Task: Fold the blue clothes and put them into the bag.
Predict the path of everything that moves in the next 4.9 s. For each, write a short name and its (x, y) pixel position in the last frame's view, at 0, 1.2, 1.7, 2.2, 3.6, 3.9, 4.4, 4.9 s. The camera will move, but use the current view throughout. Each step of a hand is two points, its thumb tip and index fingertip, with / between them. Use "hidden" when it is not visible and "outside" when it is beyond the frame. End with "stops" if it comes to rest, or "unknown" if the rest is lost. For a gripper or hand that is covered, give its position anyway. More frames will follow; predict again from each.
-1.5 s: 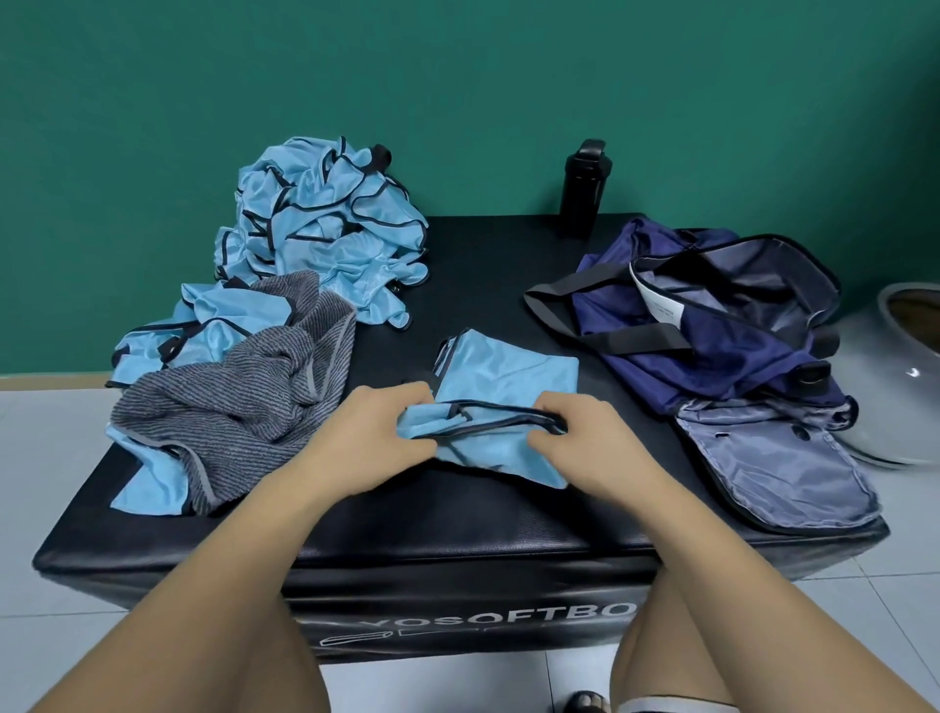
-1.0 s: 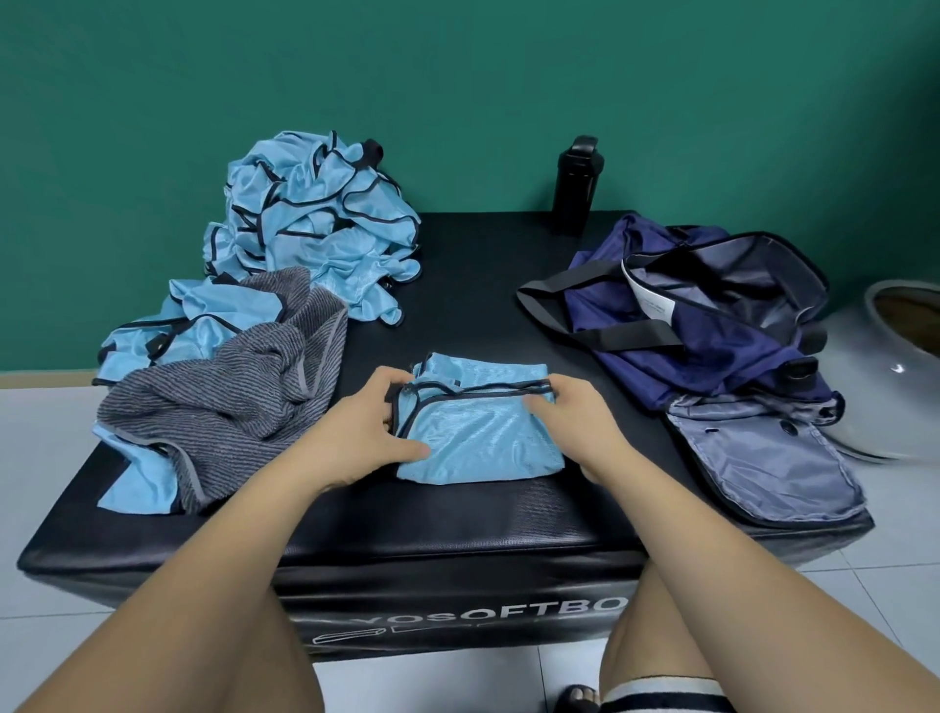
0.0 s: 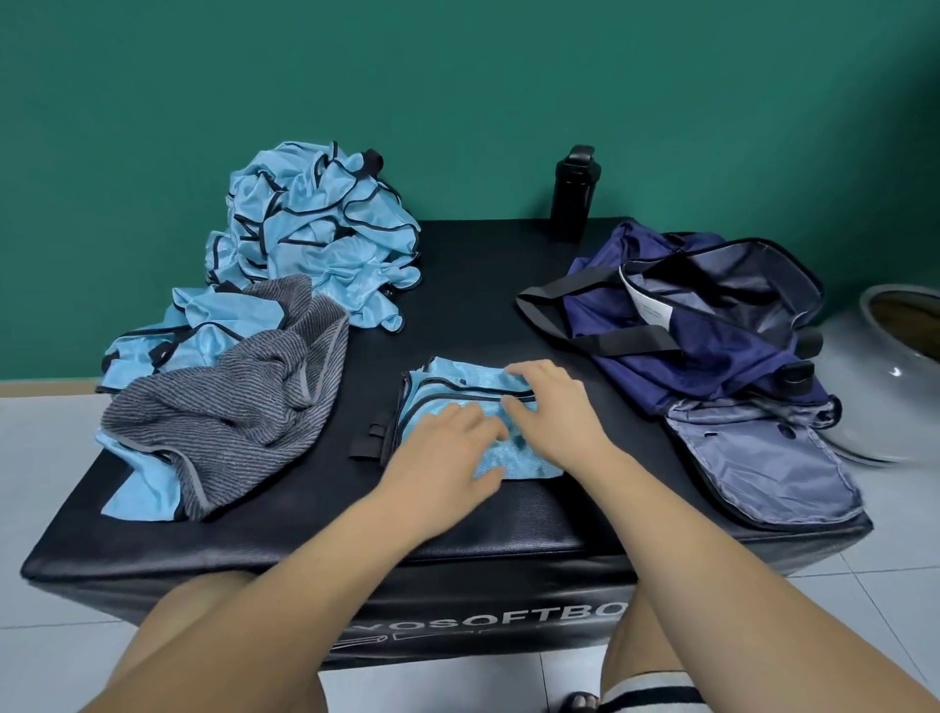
light blue sports vest: (473, 407) (471, 429) (465, 402) (462, 435) (494, 420) (612, 350) (729, 244) (715, 296)
left hand: (505, 466)/(505, 437) (418, 489)/(439, 473) (410, 416)/(415, 412) (419, 408)/(422, 419) (484, 373)/(455, 370) (591, 285)/(563, 280) (696, 197)/(672, 188) (631, 278)/(631, 254)
right hand: (507, 399)/(508, 373) (516, 433)/(516, 382) (515, 439)/(493, 393) (506, 389)/(502, 400) (503, 353)/(504, 331) (596, 309)/(594, 251) (716, 216)/(722, 198) (699, 277)/(692, 263)

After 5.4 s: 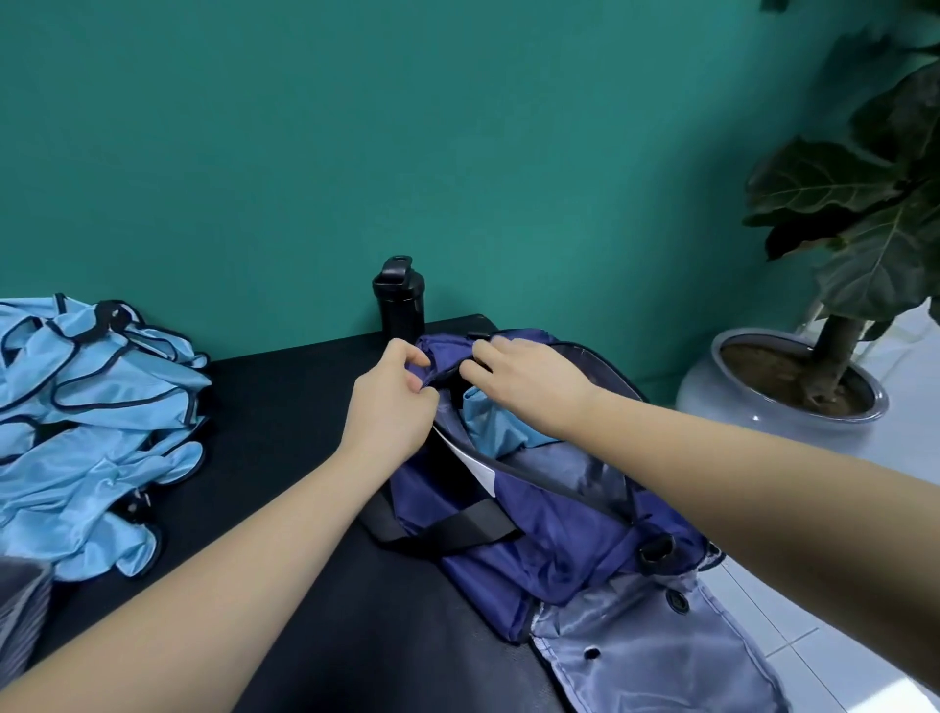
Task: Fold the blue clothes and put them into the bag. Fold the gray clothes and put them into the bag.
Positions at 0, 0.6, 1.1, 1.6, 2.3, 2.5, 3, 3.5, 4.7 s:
light blue sports vest: (502, 426) (473, 417) (469, 409) (478, 415) (515, 401) stops
gray striped cloth: (21, 606) (21, 606) (21, 606) (21, 606) (21, 606) (21, 606) (21, 606) outside outside
navy duffel bag: (543, 500) (535, 506) (527, 505) (533, 508) (566, 471) (541, 479) stops
left hand: (423, 393)/(430, 367) (424, 395)/(435, 368) (423, 405)/(444, 382) (430, 405)/(452, 381) (376, 471)/(370, 438) (271, 545)/(274, 521) (33, 668)/(26, 624) outside outside/(109, 588)
right hand: (513, 381)/(489, 379) (485, 440)/(454, 399) (491, 425)/(470, 396) (515, 432)/(465, 394) (419, 454)/(421, 431) (312, 520)/(323, 485) (210, 652)/(223, 610) (205, 667)/(217, 621) (205, 580)/(189, 538)

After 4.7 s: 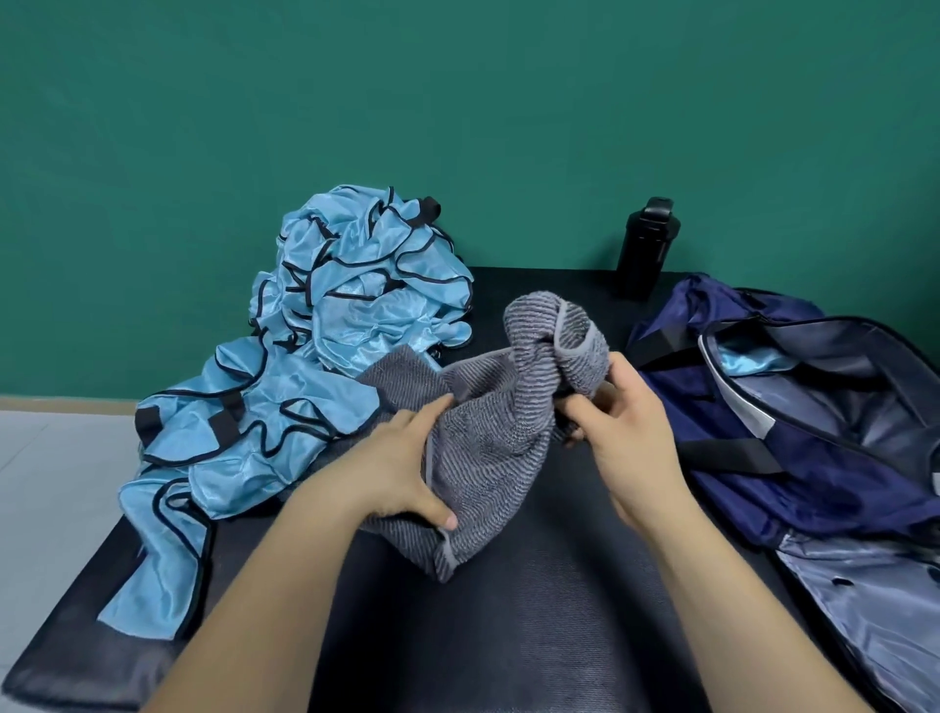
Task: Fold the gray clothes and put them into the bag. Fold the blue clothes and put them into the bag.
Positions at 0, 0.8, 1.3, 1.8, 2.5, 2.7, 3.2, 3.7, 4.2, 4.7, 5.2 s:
gray striped cloth: (492, 426) (515, 389) (505, 244) (494, 251) (502, 256) stops
light blue sports vest: hidden hidden hidden hidden (394, 247) (403, 227) (433, 265) (438, 365) (462, 387) (483, 440) (528, 547)
left hand: (457, 533)/(456, 396) (485, 386)/(491, 354) (399, 350)/(401, 335) (379, 355)/(386, 340) (391, 352)/(392, 338) (399, 352)/(398, 339) (402, 319)/(415, 326) (446, 378)/(439, 342) (532, 491)/(556, 452) (461, 437)/(435, 367) (540, 531)/(561, 490)
right hand: (559, 401)/(560, 367) (529, 424)/(547, 351) (529, 239)/(535, 195) (516, 250)/(527, 227) (444, 246)/(446, 247) (449, 191)/(452, 192) (502, 280)/(503, 280) (513, 456)/(496, 440) (530, 416)/(532, 414) (544, 470)/(553, 467) (518, 442)/(545, 410)

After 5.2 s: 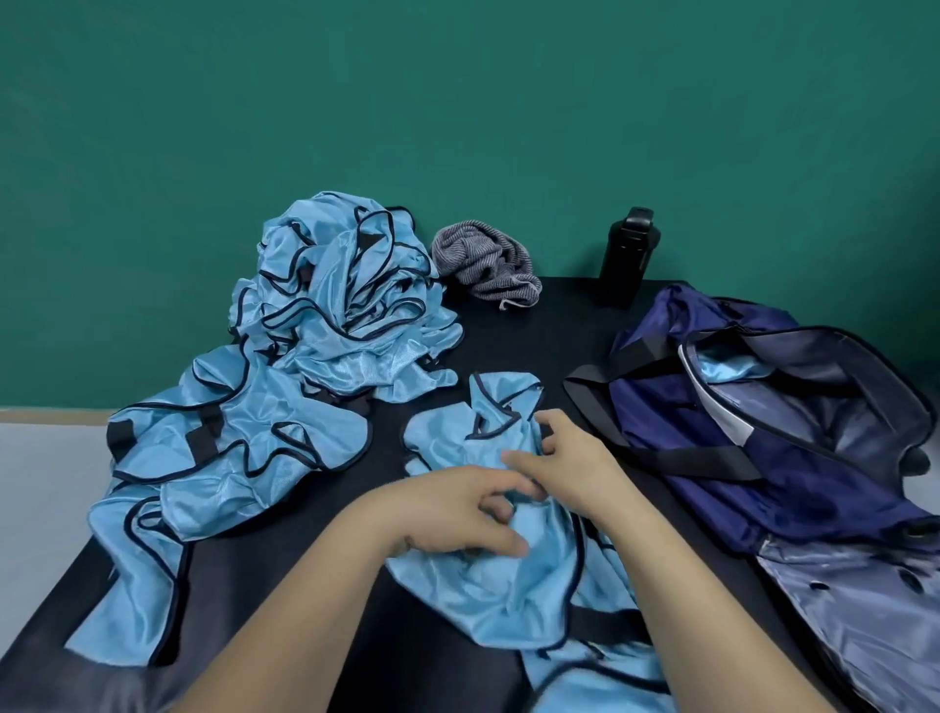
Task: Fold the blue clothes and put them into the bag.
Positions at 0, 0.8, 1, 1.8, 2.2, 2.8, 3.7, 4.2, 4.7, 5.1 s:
light blue sports vest: (514, 559) (508, 548) (510, 554) (496, 566) (509, 575) (513, 591) (561, 624) (554, 620) outside outside
left hand: (526, 543)/(547, 500) (381, 369)/(382, 374) (367, 383)/(376, 380) (455, 442)/(454, 437) (448, 477)/(429, 474) (390, 510)/(392, 479) (379, 575)/(376, 582) (413, 637)/(394, 618) (361, 513)/(337, 537) (61, 197)/(20, 255)
right hand: (503, 452)/(530, 420) (552, 491)/(552, 477) (548, 491)/(552, 476) (482, 442)/(506, 431) (550, 478)/(556, 488) (523, 452)/(533, 457) (646, 527)/(648, 558) (598, 504)/(623, 509) (674, 519)/(718, 505) outside

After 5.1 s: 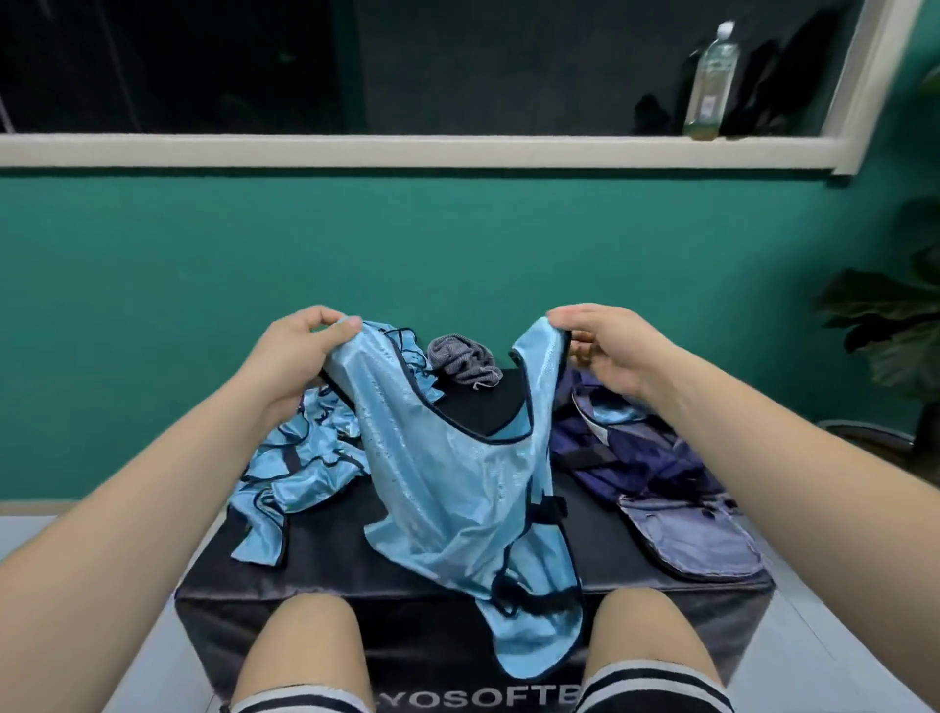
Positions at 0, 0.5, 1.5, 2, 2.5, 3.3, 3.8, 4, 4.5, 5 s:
light blue sports vest: (467, 492) (429, 463) (469, 470) (479, 452) (466, 461) (470, 498) (470, 488) (473, 482) (454, 485) (460, 500)
left hand: (363, 322)/(354, 331) (261, 224)/(272, 210) (256, 170)/(263, 148) (258, 168)/(258, 151) (272, 151)/(260, 160) (329, 244)/(320, 245) (387, 302)/(381, 305) (398, 326)/(393, 329) (385, 340)/(380, 341) (394, 357)/(389, 358)
right hand: (549, 328)/(548, 322) (615, 202)/(602, 174) (661, 160)/(661, 137) (690, 139)/(702, 121) (684, 160)/(698, 157) (625, 233)/(633, 237) (552, 302)/(562, 302) (538, 325)/(546, 324) (517, 341)/(523, 339) (515, 369)/(518, 362)

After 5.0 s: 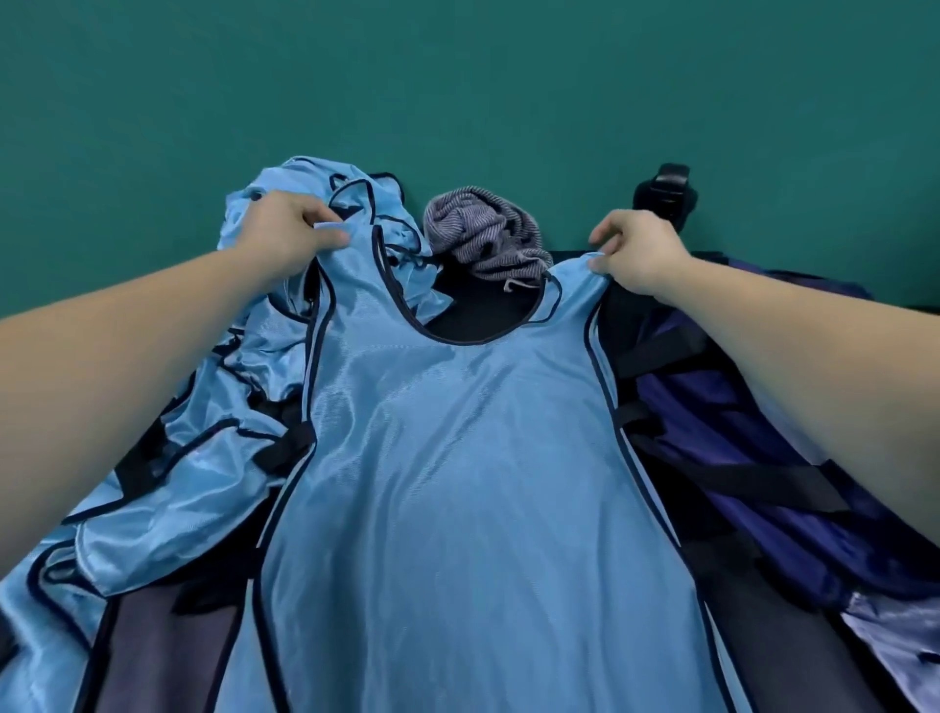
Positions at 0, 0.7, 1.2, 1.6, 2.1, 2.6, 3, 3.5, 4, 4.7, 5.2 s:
light blue sports vest: (477, 507) (476, 582) (470, 634) (467, 611) (464, 609) (458, 617) (463, 602) (473, 634) (464, 672) (478, 659) (477, 620)
left hand: (351, 232)/(341, 233) (302, 332)/(293, 334) (287, 581)/(280, 582) (256, 672)/(231, 645) outside outside (274, 650)/(279, 644) outside outside (277, 593)/(280, 595) (310, 501)/(301, 443)
right hand: (592, 261)/(597, 247) (632, 355)/(613, 344) (657, 592)/(632, 587) (632, 611)/(612, 594) (619, 608)/(620, 594) (617, 606)/(619, 594) (623, 600)/(617, 587) (653, 599)/(632, 593) outside (720, 563)/(705, 576) (634, 473)/(623, 410)

